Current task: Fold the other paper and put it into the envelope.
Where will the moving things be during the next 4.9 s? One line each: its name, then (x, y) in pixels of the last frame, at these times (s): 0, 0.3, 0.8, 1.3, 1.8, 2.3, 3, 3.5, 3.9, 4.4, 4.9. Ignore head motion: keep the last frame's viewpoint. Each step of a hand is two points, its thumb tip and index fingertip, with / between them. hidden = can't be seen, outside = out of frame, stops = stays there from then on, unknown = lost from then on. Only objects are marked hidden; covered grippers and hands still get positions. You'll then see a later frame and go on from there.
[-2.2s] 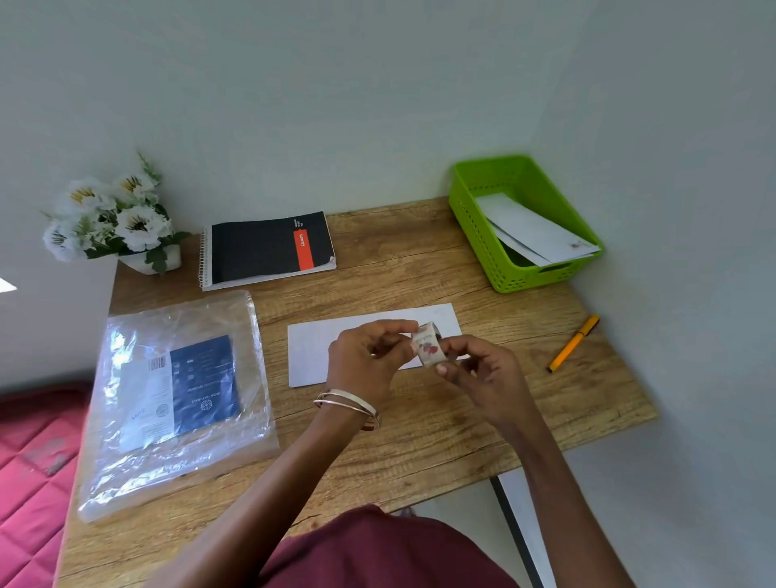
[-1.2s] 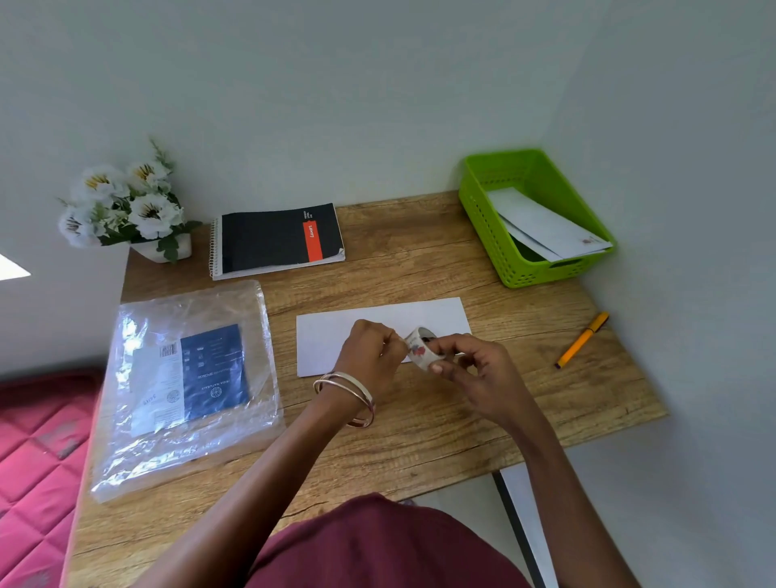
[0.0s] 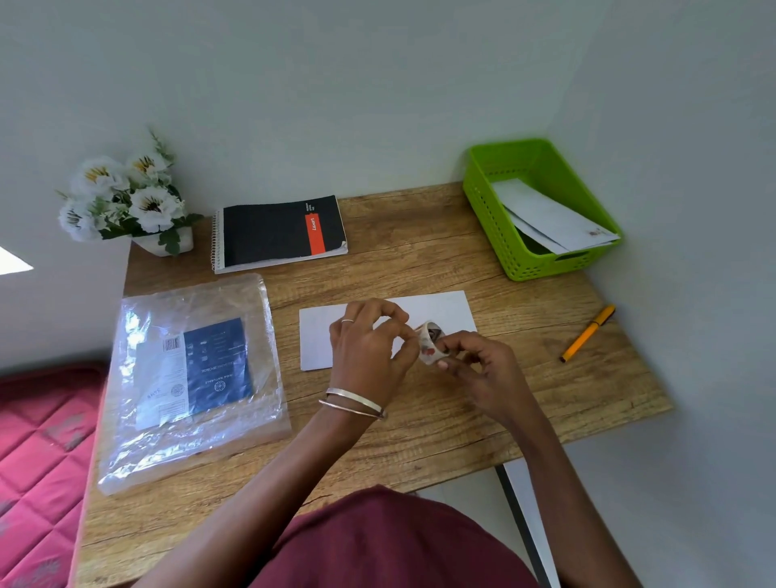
roll of patterned tape: (430, 342) (429, 339) (427, 344) (425, 342) (431, 338) (424, 339) (453, 346) (519, 326) stops
small piece of patterned tape: hidden hidden hidden hidden hidden hidden (417, 325) (427, 331) (436, 324) (468, 300) (458, 298)
left hand: (413, 337)/(410, 336) (410, 329)/(410, 328) (408, 335)/(406, 342) (406, 340)/(408, 345) (409, 332)/(405, 333) (409, 334)/(406, 338) (410, 319)/(407, 324) (411, 333)/(417, 335) (420, 334)/(434, 332) (426, 338)/(434, 333) (436, 299)/(434, 296)
right hand: (437, 364)/(433, 351) (438, 358)/(434, 348) (433, 362)/(425, 347) (436, 355)/(426, 340) (440, 354)/(431, 338) (434, 352)/(424, 338) (450, 348)/(446, 330) (517, 340)/(514, 331) (452, 327)/(450, 323) (472, 291)/(472, 298) (460, 288)/(462, 293)

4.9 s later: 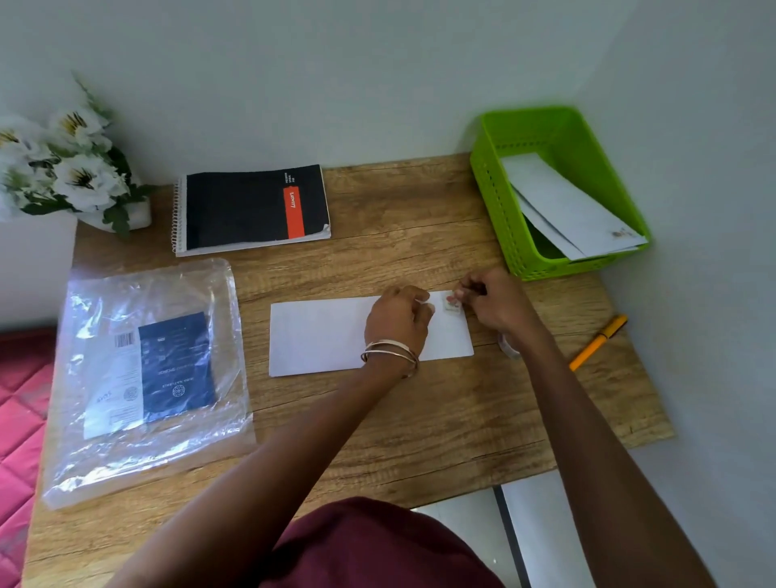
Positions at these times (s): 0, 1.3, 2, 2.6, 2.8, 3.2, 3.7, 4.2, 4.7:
small piece of patterned tape: (452, 301) (449, 301) (448, 303) (451, 303) (451, 303) (450, 304) (450, 304) (469, 301) (485, 311)
white envelope: (370, 332) (370, 332) (370, 332) (370, 332) (370, 332) (370, 332) (366, 331) (365, 308) (372, 307)
left hand: (427, 302)/(426, 296) (441, 307)/(435, 292) (441, 308)/(434, 293) (439, 317)/(427, 285) (433, 325)/(422, 285) (387, 336)/(388, 302) (305, 346)/(264, 316) (269, 300)/(267, 288) (267, 281)/(265, 262)
right hand: (455, 290)/(457, 295) (445, 299)/(459, 270) (449, 305)/(460, 271) (466, 318)/(454, 291) (458, 329)/(454, 297) (453, 346)/(463, 304) (434, 349)/(463, 322) (460, 310)/(478, 301) (475, 325)/(476, 319)

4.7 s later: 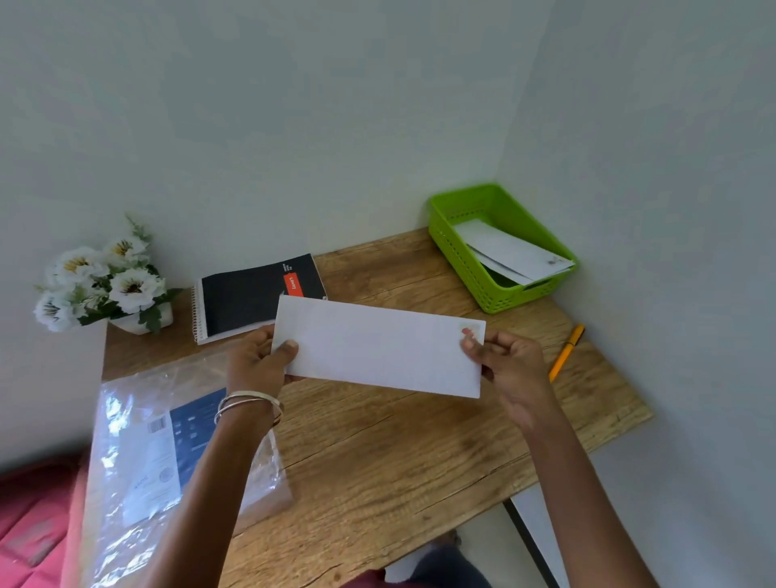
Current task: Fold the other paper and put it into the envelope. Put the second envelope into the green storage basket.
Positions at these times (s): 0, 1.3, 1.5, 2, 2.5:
small piece of patterned tape: (469, 333) hidden hidden (567, 260) (567, 260)
white envelope: (378, 346) (523, 237) stops
left hand: (292, 337)/(287, 324) (442, 284)/(448, 275) (451, 290)/(455, 282) (522, 380)/(489, 331) (537, 362)/(510, 333)
right hand: (463, 340)/(463, 337) (560, 247)/(567, 237) (569, 246)/(572, 243) (560, 342)/(577, 356) (569, 367)/(578, 369)

